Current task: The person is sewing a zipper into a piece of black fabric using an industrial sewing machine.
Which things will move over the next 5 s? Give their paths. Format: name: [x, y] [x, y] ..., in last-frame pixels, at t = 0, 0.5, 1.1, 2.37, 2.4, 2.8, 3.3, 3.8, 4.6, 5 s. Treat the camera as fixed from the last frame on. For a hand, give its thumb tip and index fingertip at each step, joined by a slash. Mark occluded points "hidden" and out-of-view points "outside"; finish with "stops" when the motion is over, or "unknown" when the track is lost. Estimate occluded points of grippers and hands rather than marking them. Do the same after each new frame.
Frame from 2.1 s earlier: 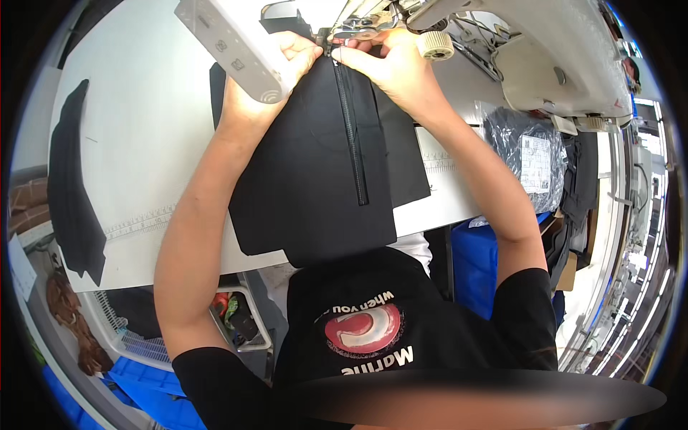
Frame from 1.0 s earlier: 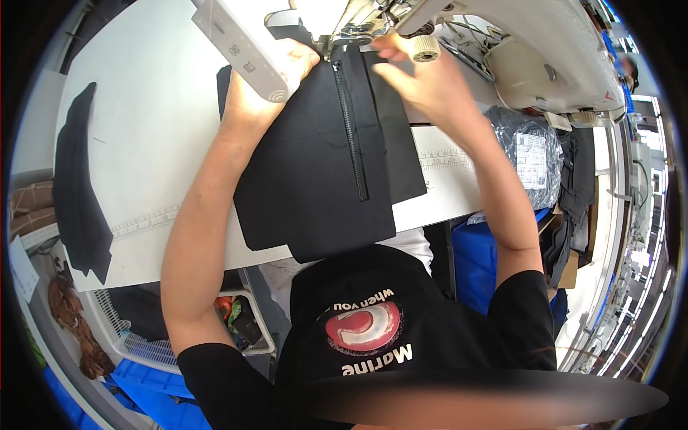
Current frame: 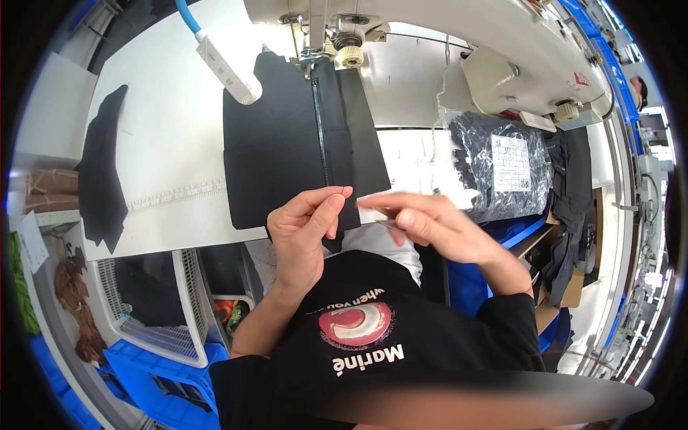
metal thread snips: [385, 213] [377, 199] [397, 157] [441, 86] [441, 86] hidden hidden hidden hidden hidden
left hand: [333, 200]/[340, 187] [345, 208]/[353, 198] [334, 199]/[346, 196] [321, 301]/[337, 279] [319, 297]/[335, 276] [279, 99]/[278, 98] [308, 84]/[307, 77] stops
right hand: [394, 217]/[364, 205] [364, 206]/[362, 198] [371, 180]/[362, 171] [442, 73]/[443, 61] [442, 73]/[443, 61] [395, 88]/[391, 76] [335, 74]/[342, 75] [343, 74]/[341, 70] [343, 71]/[340, 69] [331, 75]/[342, 74]

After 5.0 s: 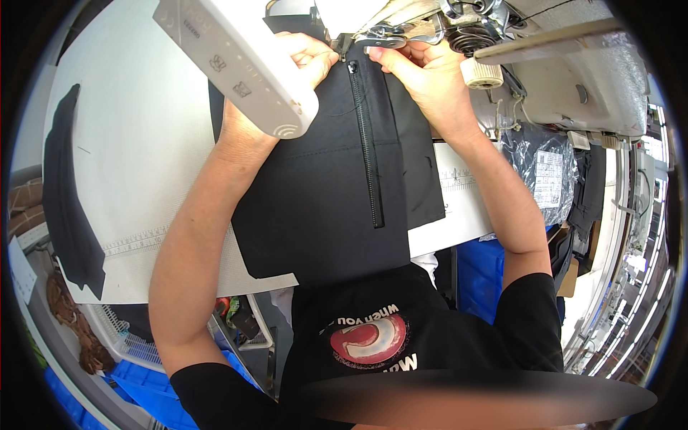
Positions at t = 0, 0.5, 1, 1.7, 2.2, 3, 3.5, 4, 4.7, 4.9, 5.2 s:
left hand: [335, 58]/[332, 51] [326, 56]/[323, 51] [331, 59]/[326, 53] [332, 58]/[330, 50] [332, 55]/[332, 46] [332, 55]/[331, 50] [335, 56]/[327, 52] [324, 72]/[317, 58] [343, 130]/[343, 87] stops
right hand: [367, 54]/[378, 53] [366, 54]/[372, 50] [364, 56]/[369, 51] [354, 61]/[361, 59] [354, 49]/[352, 44] [349, 52]/[355, 51] [400, 58]/[398, 49] [523, 79]/[512, 78] [571, 139]/[585, 120] unknown

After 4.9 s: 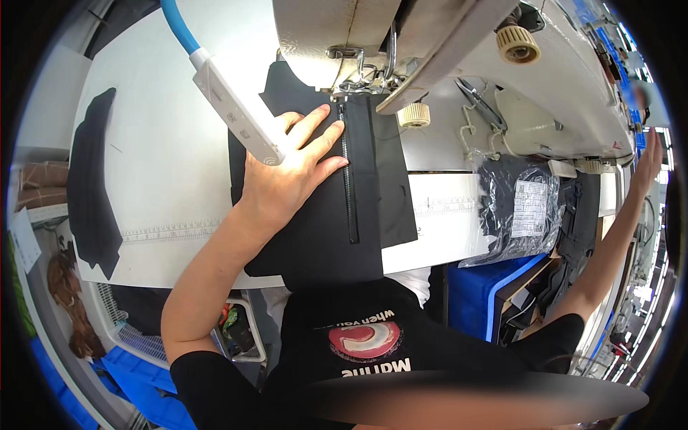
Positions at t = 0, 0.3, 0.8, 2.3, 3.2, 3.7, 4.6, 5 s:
metal thread snips: [482, 104] [482, 104] [482, 104] [482, 104] [385, 116] [364, 105] [365, 105] [369, 103]
right hand: [649, 130]/[651, 129] [637, 138]/[631, 134] [638, 133]/[629, 129] [636, 157]/[631, 145] [405, 126]/[393, 114] [378, 109]/[368, 107] [383, 103]/[379, 104] [377, 107]/[366, 102]

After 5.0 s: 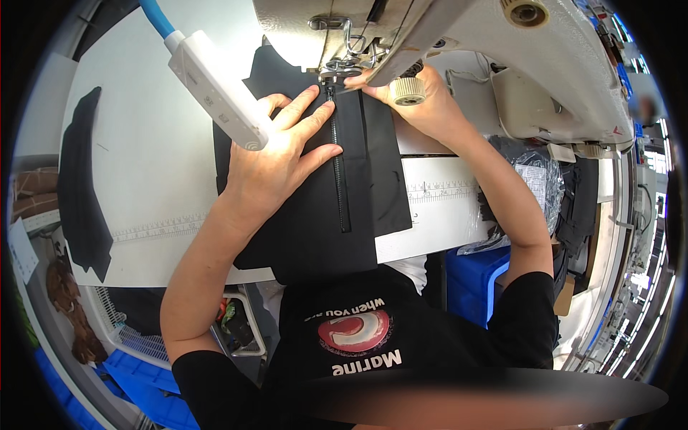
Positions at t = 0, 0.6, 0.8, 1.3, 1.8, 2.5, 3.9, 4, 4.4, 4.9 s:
metal thread snips: [360, 86] [352, 88] [353, 89] [441, 81] [446, 79] [453, 76] stops
right hand: [368, 90]/[357, 85] [367, 91]/[357, 89] [368, 90]/[353, 86] [426, 80]/[419, 66] [407, 93]/[417, 84] [635, 118]/[627, 114] [620, 144]/[627, 123] [424, 148]/[422, 108] [342, 134]/[341, 89] [339, 131]/[343, 90]

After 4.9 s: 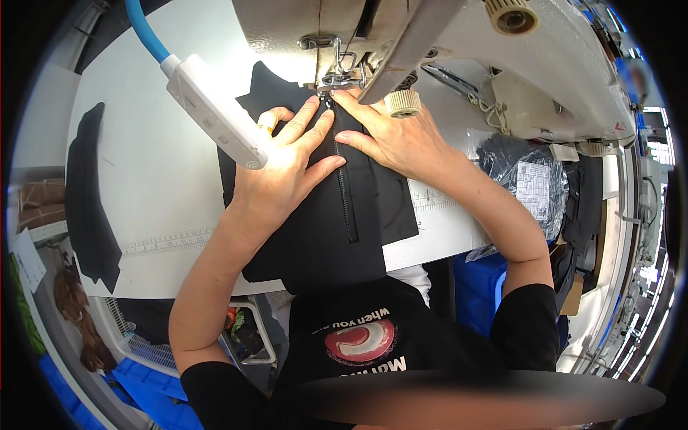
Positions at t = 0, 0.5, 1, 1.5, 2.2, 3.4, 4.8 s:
right hand: [341, 142]/[343, 100] [342, 139]/[346, 103] [400, 69]/[404, 53] [397, 74]/[410, 59] [348, 132]/[348, 117] [349, 130]/[361, 123] [350, 121]/[345, 104]

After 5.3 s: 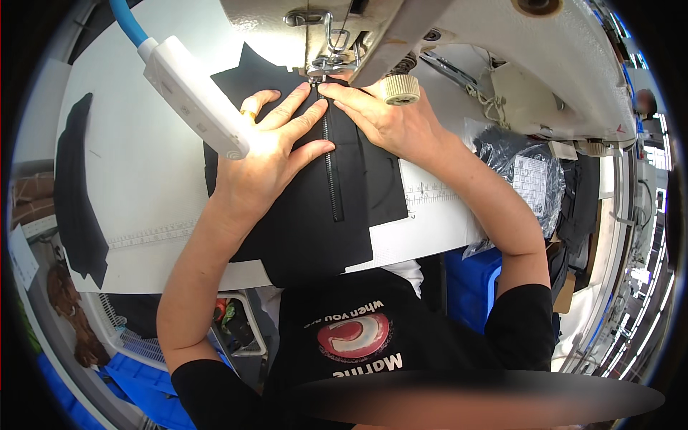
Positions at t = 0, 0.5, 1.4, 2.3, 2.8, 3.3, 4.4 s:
black fabric panel with zipper: [304, 167] [304, 162] [304, 163] [298, 163] [287, 163] [287, 176] [303, 170]
left hand: [323, 145]/[319, 103] [325, 144]/[318, 103] [327, 146]/[321, 103] [322, 252]/[327, 212] [254, 185]/[267, 150] [260, 179]/[286, 145] [259, 179]/[289, 141]
right hand: [343, 110]/[334, 96] [353, 109]/[335, 95] [360, 105]/[339, 84] [371, 233]/[366, 221] [379, 340]/[372, 323] [345, 228]/[325, 214] [353, 223]/[342, 215]

